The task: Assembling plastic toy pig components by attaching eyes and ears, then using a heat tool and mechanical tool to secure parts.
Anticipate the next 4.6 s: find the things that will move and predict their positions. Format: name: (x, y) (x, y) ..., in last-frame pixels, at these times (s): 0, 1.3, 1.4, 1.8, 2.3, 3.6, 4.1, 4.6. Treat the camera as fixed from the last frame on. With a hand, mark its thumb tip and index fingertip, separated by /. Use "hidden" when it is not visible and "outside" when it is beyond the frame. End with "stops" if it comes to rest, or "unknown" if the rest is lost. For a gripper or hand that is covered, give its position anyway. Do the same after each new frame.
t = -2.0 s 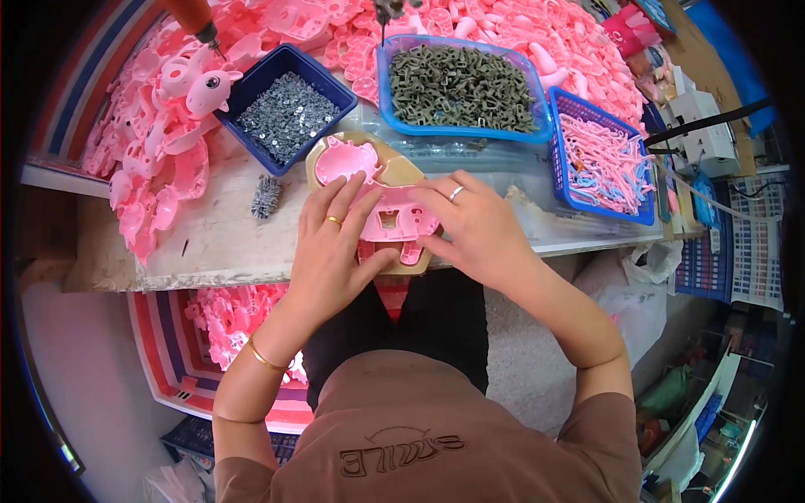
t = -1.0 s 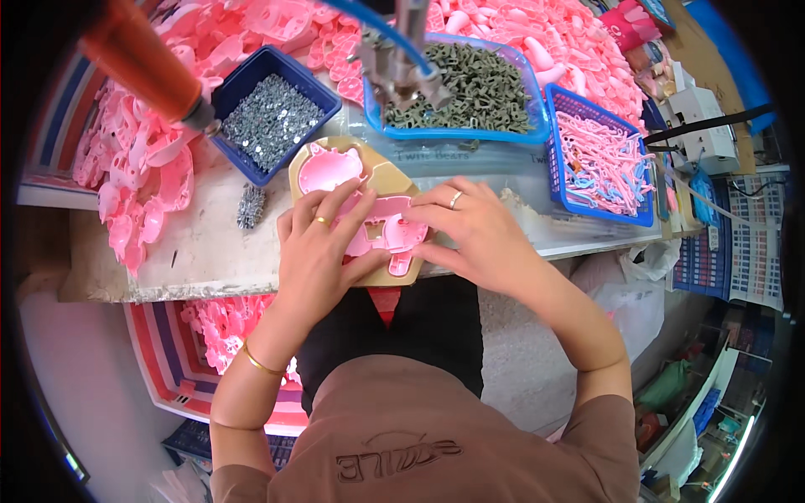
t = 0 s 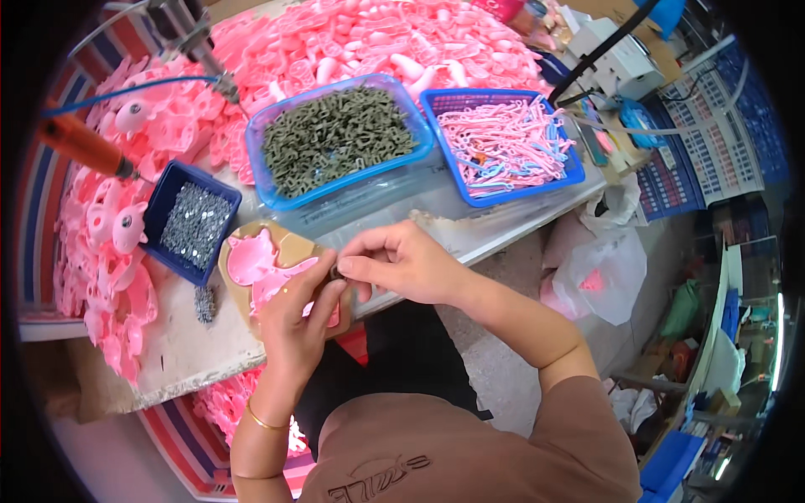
pink toy body shell: (270, 277) (270, 277) (270, 277) (270, 277) (271, 285) (289, 279) stops
small dark green connector: (336, 270) (313, 295) (313, 296) (307, 309) (276, 299) hidden hidden (276, 299)
thin pink plastic rod: hidden (337, 284) (338, 281) (325, 299) (293, 291) (307, 290) (304, 286) (307, 284)
left hand: (340, 288)/(330, 254) (303, 280)/(314, 281) (301, 281)/(312, 284) (299, 291)/(314, 292) (230, 306)/(235, 293) (292, 320)/(285, 302) (292, 319)/(284, 302) (322, 467)/(322, 467)
right hand: (344, 266)/(337, 271) (351, 293)/(351, 284) (352, 289)/(352, 280) (334, 307)/(319, 292) (298, 300)/(291, 286) (328, 288)/(325, 272) (327, 282)/(330, 274) (321, 283)/(320, 272)

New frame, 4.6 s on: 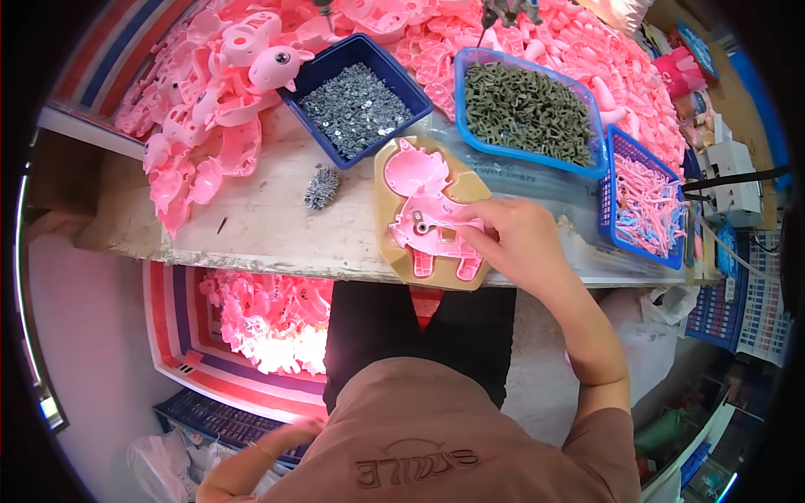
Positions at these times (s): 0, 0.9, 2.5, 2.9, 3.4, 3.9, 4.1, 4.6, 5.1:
pink toy body shell: (430, 211) (438, 211) (415, 186) (414, 189) (437, 206) (436, 204) (435, 203) (440, 211) (443, 210)
orange electric screwdriver: (323, 6) (360, 29) (571, 93) (560, 101) (564, 114) (560, 120) (555, 125) (449, 44) outside
black screwdriver with blue hose: (507, 13) (507, 13) hidden hidden hidden hidden hidden hidden (547, 14)
left hand: (309, 401)/(307, 401) (316, 201)/(317, 192) (451, 255)/(438, 235) (465, 257)/(461, 225) (446, 258)/(458, 236) (445, 258)/(458, 239) (446, 257)/(458, 237) (439, 259)/(447, 235) (422, 272)/(437, 236)
right hand: (464, 232)/(466, 221) outside (455, 169)/(451, 110) (462, 180)/(446, 96) (495, 154)/(486, 142) (483, 167)/(482, 158) (475, 171)/(482, 145) (422, 91)/(421, 50) unknown

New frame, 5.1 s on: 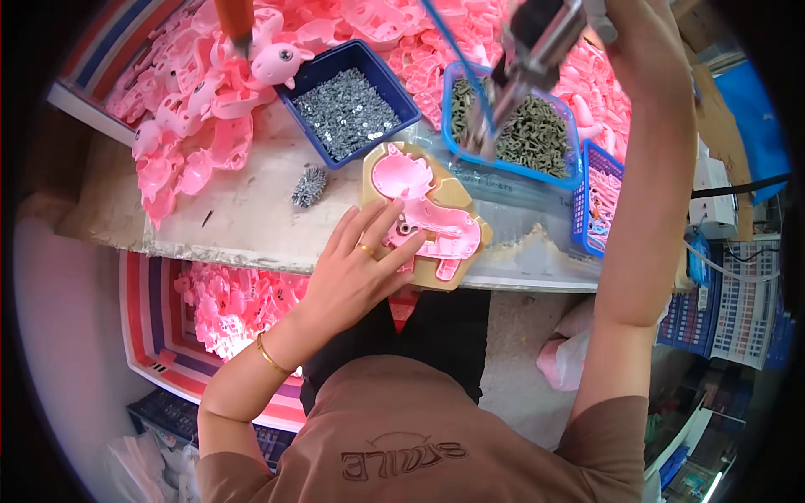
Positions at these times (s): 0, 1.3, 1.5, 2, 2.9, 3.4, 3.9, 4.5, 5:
pink toy body shell: (425, 214) (416, 215) (315, 281) hidden hidden hidden hidden hidden hidden
black screwdriver with blue hose: (538, 38) (584, 19) outside stops
pink toy leg piece: hidden hidden hidden hidden (437, 244) (420, 252) (419, 260) (411, 253) (424, 249)
left hand: (402, 273)/(419, 238) (391, 262)/(396, 248) (278, 311)/(273, 296) (282, 310)/(280, 265) (418, 258)/(450, 243) (405, 272)/(432, 251) (402, 281)/(431, 259) (396, 272)/(429, 253) (406, 269)/(439, 249)

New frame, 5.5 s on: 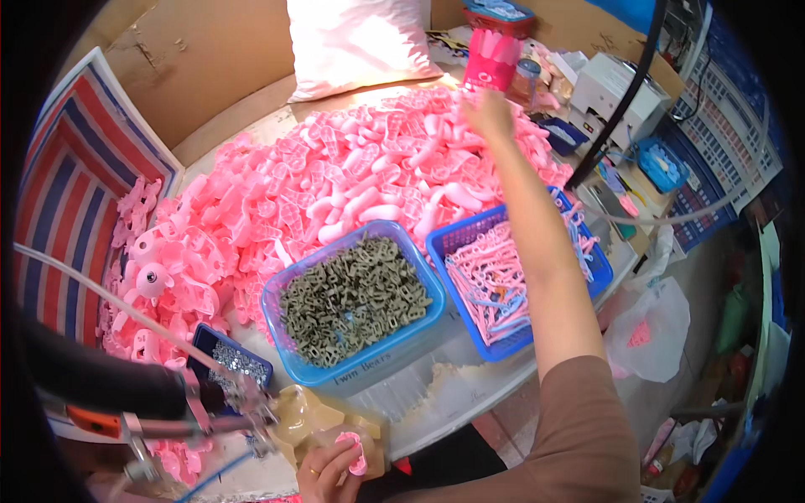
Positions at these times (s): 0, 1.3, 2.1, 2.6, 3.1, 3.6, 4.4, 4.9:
pink toy body shell with eye: (160, 379) (160, 379) (160, 379) (160, 379) (160, 379) (160, 379) (166, 358) (113, 386)
pink toy leg piece: (353, 453) (373, 458) (367, 469) (363, 457) (355, 445) (365, 466) stops
pink toy leg piece: hidden hidden (448, 152) (354, 338) (345, 428) (335, 454) stops
left hand: (350, 459)/(351, 443) (369, 470)/(370, 452) (373, 482)/(370, 471) (374, 471)/(373, 452) (379, 460)/(371, 442) (335, 488)/(326, 483) (159, 372)/(150, 336) (130, 411)/(137, 408)
right hand: (447, 105)/(470, 98) (471, 135)/(484, 117) (438, 166)/(433, 152) (357, 343)/(345, 324) (351, 424)/(340, 414) (332, 449)/(324, 434) (344, 441)/(342, 434) (347, 449)/(344, 443)

